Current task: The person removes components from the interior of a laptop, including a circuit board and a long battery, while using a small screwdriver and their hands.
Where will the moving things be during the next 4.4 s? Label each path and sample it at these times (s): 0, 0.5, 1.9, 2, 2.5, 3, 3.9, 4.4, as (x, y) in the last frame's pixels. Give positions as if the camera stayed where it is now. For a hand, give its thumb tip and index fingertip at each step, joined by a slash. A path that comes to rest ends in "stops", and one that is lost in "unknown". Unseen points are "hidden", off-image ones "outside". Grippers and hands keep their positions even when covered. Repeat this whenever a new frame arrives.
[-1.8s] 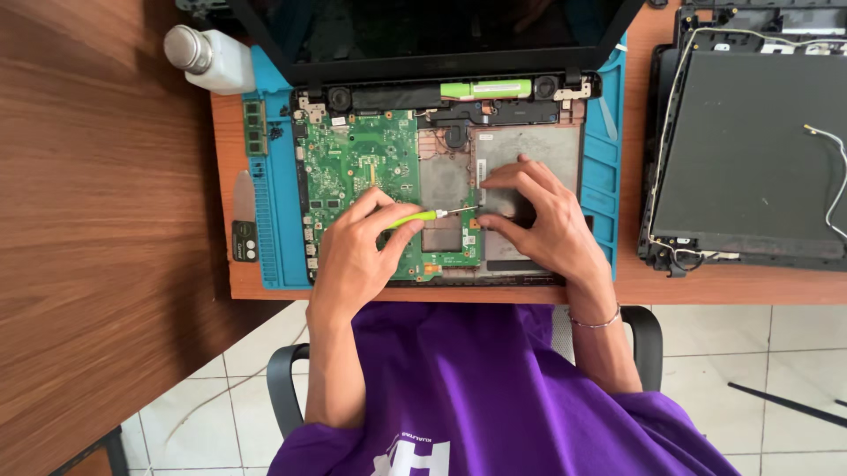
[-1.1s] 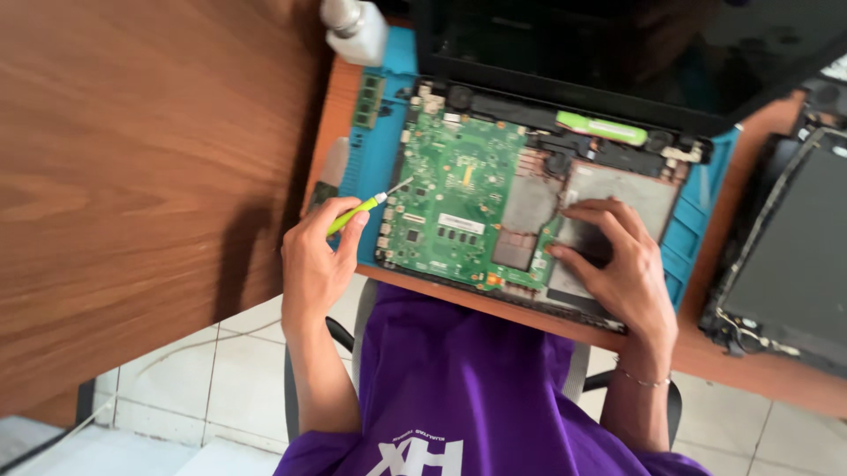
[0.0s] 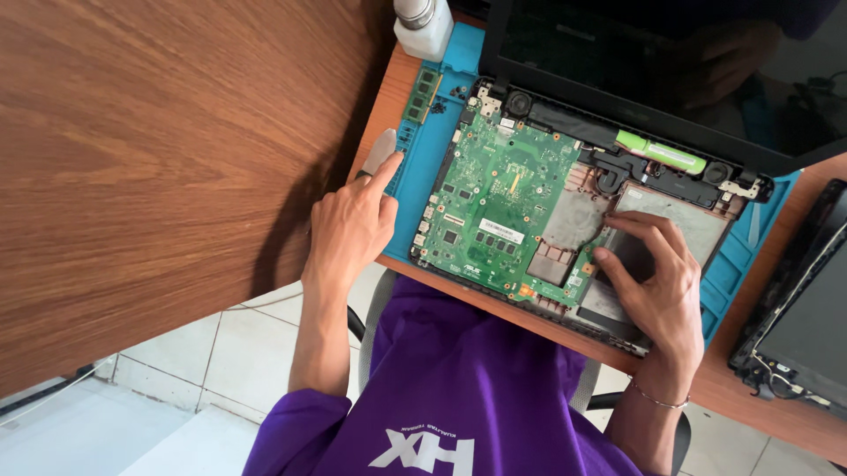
green-handled screwdriver: (376, 184) (381, 182) (421, 187) (426, 184) (426, 191) (448, 196) stops
left hand: (381, 196)/(395, 149) (376, 189)/(386, 132) (421, 190)/(420, 169) (426, 188)/(422, 168) (424, 192)/(420, 169) (469, 219)/(479, 198) (534, 305)/(541, 273) (541, 302)/(538, 276)
right hand: (593, 252)/(612, 221) (595, 250)/(612, 221) (601, 254)/(620, 224) (597, 259)/(622, 227) (591, 291)/(616, 240) (592, 303)/(617, 243) (591, 304)/(617, 249) (589, 305)/(610, 250)

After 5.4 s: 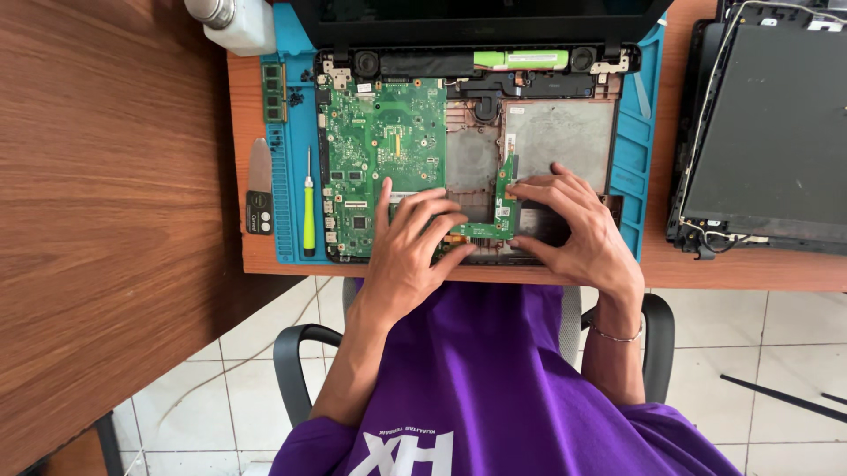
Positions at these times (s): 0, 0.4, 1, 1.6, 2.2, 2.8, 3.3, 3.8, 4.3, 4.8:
small L-shaped green circuit board: (503, 219) (503, 219) (506, 217) (507, 217) (503, 212) (520, 185) (591, 145) (762, 104) outside outside
left hand: (471, 248)/(462, 222) (465, 244)/(464, 221) (445, 231)/(452, 215) (443, 225)/(450, 212) (447, 222)/(452, 207) (463, 189)/(468, 181) (526, 142)/(531, 137) (685, 92)/(691, 90) outside outside
right hand: (513, 243)/(513, 187) (512, 241)/(512, 186) (516, 235)/(520, 187) (516, 237)/(521, 185) (530, 227)/(527, 176) (543, 202)/(542, 154) (607, 164)/(611, 109) (761, 132)/(771, 71) outside outside

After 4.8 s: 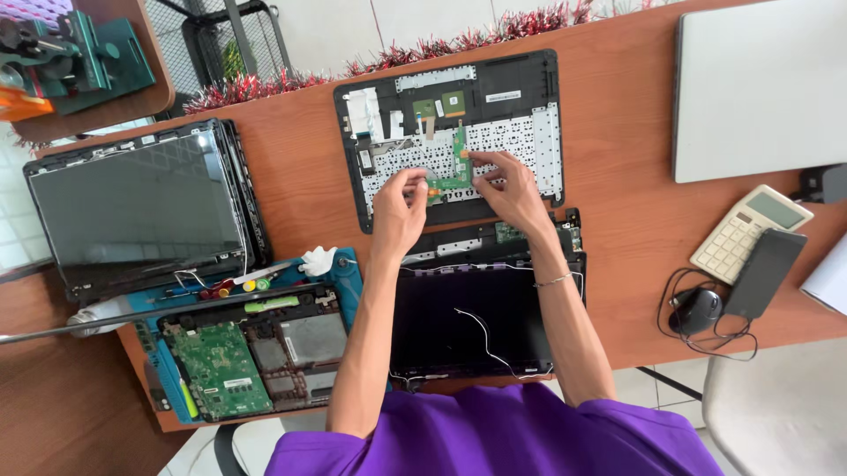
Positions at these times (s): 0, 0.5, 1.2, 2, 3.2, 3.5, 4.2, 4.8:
left hand: (423, 182)/(424, 174) (420, 186)/(421, 176) (368, 298)/(373, 287) (268, 361)/(273, 350) (207, 411)/(209, 395) (210, 413)/(212, 398) (210, 409)/(212, 396) (232, 423)/(222, 414)
right hand: (476, 179)/(469, 155) (480, 180)/(478, 158) (439, 274)/(435, 249) (341, 342)/(334, 322) (294, 366)/(283, 344) (298, 362)/(286, 334) stops

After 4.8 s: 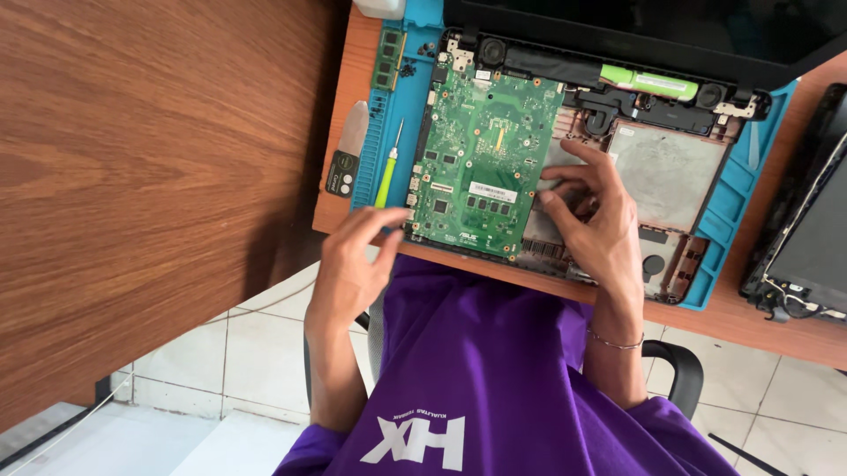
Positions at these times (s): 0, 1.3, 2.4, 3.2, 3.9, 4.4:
large green motherboard: (484, 161) (487, 163) (487, 160) (491, 152) (535, 144) (535, 144)
left hand: (400, 233)/(405, 210) (394, 246)/(404, 222) (419, 196)/(422, 174) (422, 185)/(427, 165) (501, 138)/(514, 115) (521, 114)/(535, 102)
right hand: (547, 194)/(566, 144) (540, 195)/(563, 150) (545, 174)/(557, 136) (542, 179)/(554, 133) (582, 121)/(584, 100) (573, 107)/(580, 102)

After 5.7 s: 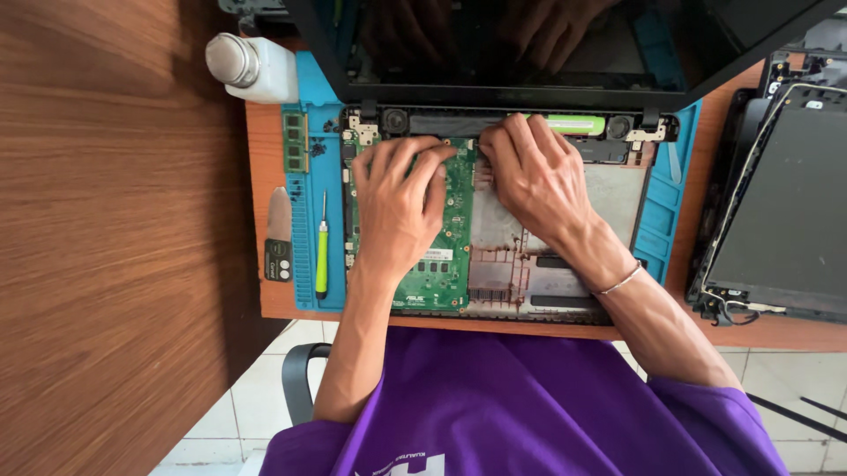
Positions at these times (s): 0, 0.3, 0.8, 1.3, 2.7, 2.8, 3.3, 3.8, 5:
left hand: (439, 169)/(449, 153) (439, 169)/(449, 153) (440, 169)/(450, 153) (440, 170)/(449, 152) (446, 178)/(449, 150) (456, 173)/(461, 147) (460, 182)/(453, 150) (460, 181)/(449, 158) (467, 187)/(449, 160)
right hand: (490, 147)/(493, 142) (499, 161)/(489, 146) (491, 155)/(487, 143) (492, 157)/(485, 145) (502, 145)/(498, 125) (510, 136)/(498, 116) (501, 142)/(472, 109) (507, 148)/(488, 91) (507, 151)/(484, 94)

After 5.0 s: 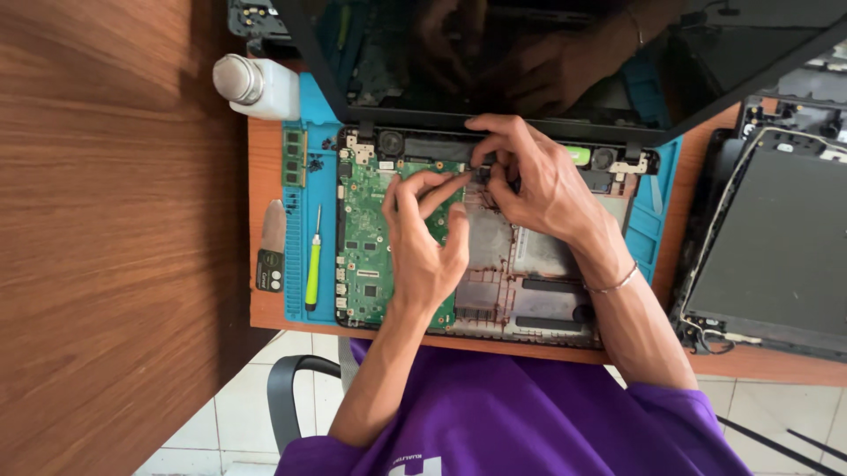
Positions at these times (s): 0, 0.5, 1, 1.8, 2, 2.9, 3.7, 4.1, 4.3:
left hand: (458, 206)/(442, 180) (456, 204)/(444, 180) (457, 202)/(447, 184) (462, 208)/(450, 188) (451, 212)/(439, 195) (449, 211)/(437, 194) (453, 199)/(449, 172) (441, 188)/(458, 158) (436, 187)/(442, 156)
right hand: (498, 174)/(478, 120) (499, 176)/(477, 120) (503, 176)/(480, 119) (501, 176)/(466, 127) (503, 178)/(459, 130) (506, 185)/(472, 126) (496, 179)/(495, 130) (486, 180)/(497, 120) (484, 179)/(491, 122)

